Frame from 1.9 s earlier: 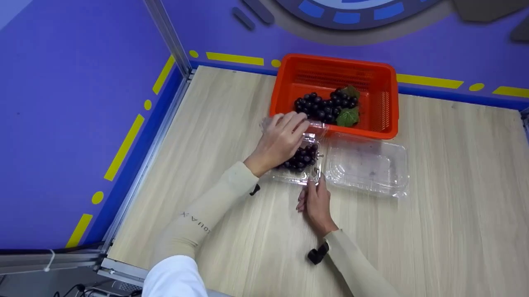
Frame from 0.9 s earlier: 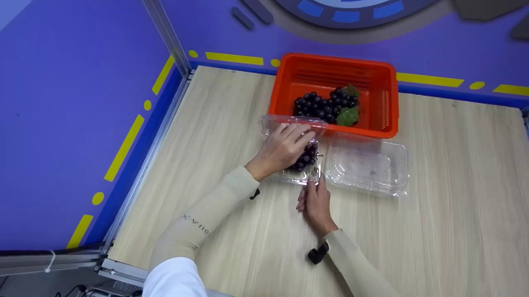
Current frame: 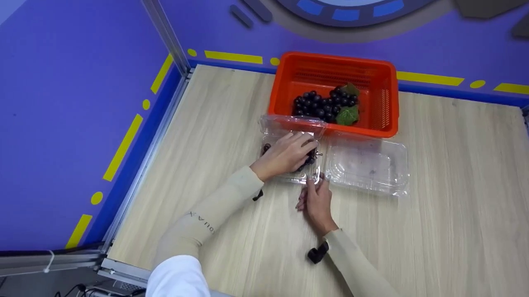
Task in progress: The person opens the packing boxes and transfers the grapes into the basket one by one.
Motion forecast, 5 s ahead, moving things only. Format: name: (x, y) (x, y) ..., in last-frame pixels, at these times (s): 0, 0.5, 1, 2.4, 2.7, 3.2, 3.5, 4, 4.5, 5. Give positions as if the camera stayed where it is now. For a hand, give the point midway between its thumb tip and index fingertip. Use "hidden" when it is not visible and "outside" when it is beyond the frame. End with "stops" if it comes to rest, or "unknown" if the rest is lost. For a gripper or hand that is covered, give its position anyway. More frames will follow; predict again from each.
left hand: (315, 153) (320, 157) (322, 155) (315, 152) (311, 150) (309, 148) (308, 147) (308, 142) (311, 140) (314, 138)

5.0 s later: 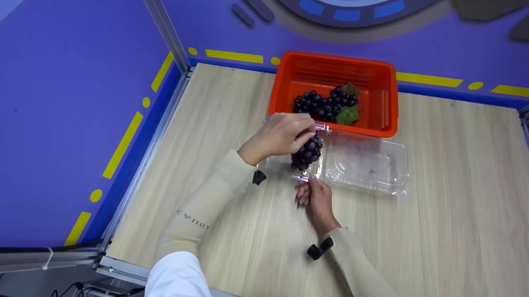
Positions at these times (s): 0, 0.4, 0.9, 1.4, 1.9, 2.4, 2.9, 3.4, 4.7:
bunch of dark purple grapes: (307, 152) (308, 152) (309, 151) (316, 150) (329, 147) (338, 144) (347, 140) (352, 132) (379, 107)
left hand: (314, 137) (317, 136) (321, 134) (328, 132) (343, 127) (352, 124) (364, 120) (371, 111) (396, 79)

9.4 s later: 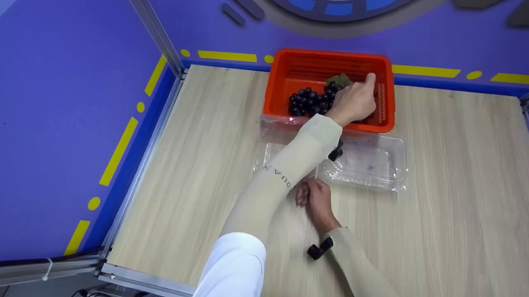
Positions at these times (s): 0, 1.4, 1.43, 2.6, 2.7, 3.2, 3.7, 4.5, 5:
left hand: (374, 94) (353, 91) (353, 91) (343, 92) (344, 93) (341, 101) (338, 106) (326, 116) (318, 120)

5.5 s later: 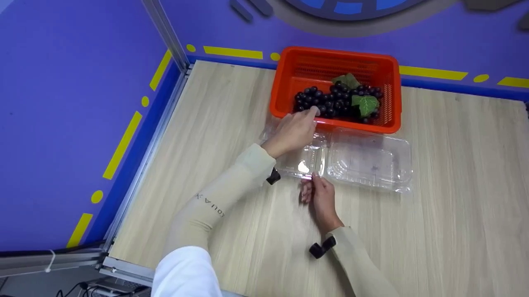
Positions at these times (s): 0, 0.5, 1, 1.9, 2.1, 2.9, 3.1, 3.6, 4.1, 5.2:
left hand: (319, 122) (318, 131) (316, 142) (312, 151) (311, 153) (309, 156) (310, 156) (301, 147) (276, 144) (271, 165)

